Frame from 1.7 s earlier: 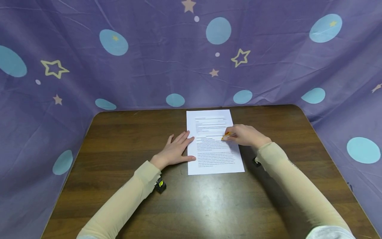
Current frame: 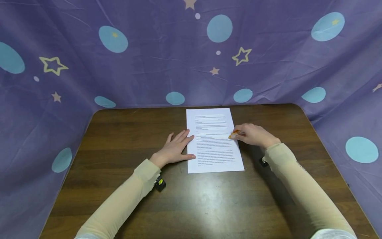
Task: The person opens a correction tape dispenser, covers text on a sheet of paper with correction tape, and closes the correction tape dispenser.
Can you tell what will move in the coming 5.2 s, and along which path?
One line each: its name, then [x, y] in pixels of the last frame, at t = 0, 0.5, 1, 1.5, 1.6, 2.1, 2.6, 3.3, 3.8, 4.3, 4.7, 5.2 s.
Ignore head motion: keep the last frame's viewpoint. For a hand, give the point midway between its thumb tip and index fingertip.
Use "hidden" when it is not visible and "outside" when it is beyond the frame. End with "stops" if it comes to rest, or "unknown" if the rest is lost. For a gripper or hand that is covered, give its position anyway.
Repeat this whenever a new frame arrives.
orange correction tape dispenser: [234, 134] [224, 134] [208, 137] [201, 139] [201, 139] [201, 138] [202, 138] [200, 139] [202, 139] [208, 138] [213, 138] [222, 137]
right hand: [230, 137] [220, 137] [204, 140] [197, 142] [196, 142] [197, 142] [199, 141] [197, 142] [200, 141] [205, 141] [210, 141] [218, 140]

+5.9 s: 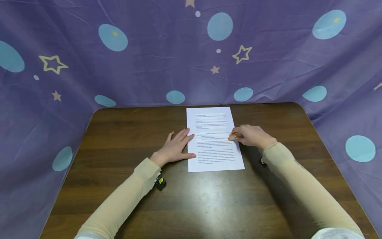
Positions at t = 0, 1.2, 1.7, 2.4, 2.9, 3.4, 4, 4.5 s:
orange correction tape dispenser: [233, 136] [232, 136] [223, 139] [214, 139] [214, 139] [221, 140] [232, 139] [236, 139]
right hand: [230, 138] [228, 139] [219, 142] [210, 143] [211, 142] [219, 141] [229, 140] [233, 139]

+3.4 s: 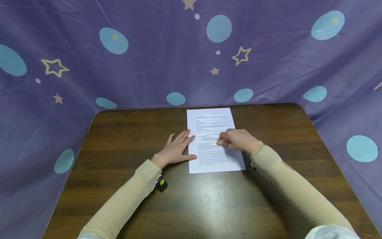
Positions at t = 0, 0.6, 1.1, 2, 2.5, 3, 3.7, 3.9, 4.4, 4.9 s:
orange correction tape dispenser: [221, 141] [233, 140] [237, 140] [232, 140] [215, 142] [212, 142] [222, 142] [228, 142] [237, 141] [238, 142]
right hand: [219, 142] [230, 141] [234, 140] [230, 142] [212, 145] [209, 146] [220, 144] [225, 144] [234, 142] [235, 142]

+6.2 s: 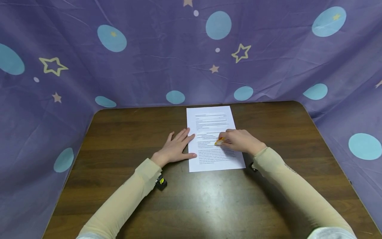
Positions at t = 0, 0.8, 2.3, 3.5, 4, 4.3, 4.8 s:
orange correction tape dispenser: [220, 141] [208, 143] [209, 144] [214, 141] [209, 145] [206, 146] [202, 147]
right hand: [216, 144] [205, 146] [206, 147] [211, 144] [206, 148] [203, 150] [200, 150]

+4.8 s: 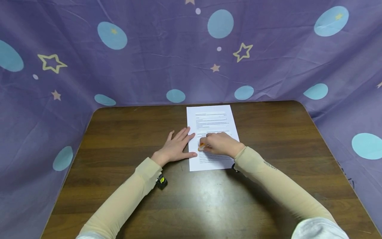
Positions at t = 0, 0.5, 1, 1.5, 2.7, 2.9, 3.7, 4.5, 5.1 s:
orange correction tape dispenser: [202, 146] [204, 147] [207, 146] [212, 146] [233, 144] [237, 144] [240, 145] [222, 147] [221, 148]
right hand: [200, 149] [201, 150] [204, 150] [210, 149] [231, 146] [235, 146] [237, 146] [219, 150] [218, 150]

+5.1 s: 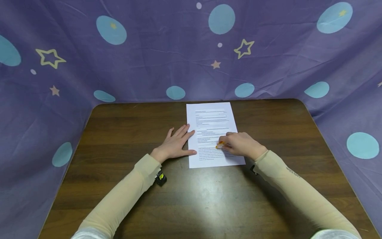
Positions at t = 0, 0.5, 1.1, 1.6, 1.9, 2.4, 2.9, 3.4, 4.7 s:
orange correction tape dispenser: [221, 145] [224, 145] [234, 143] [240, 143] [240, 144] [233, 144] [217, 145] [213, 146] [226, 146]
right hand: [218, 147] [222, 146] [232, 145] [238, 145] [238, 145] [229, 146] [214, 148] [211, 149] [225, 147]

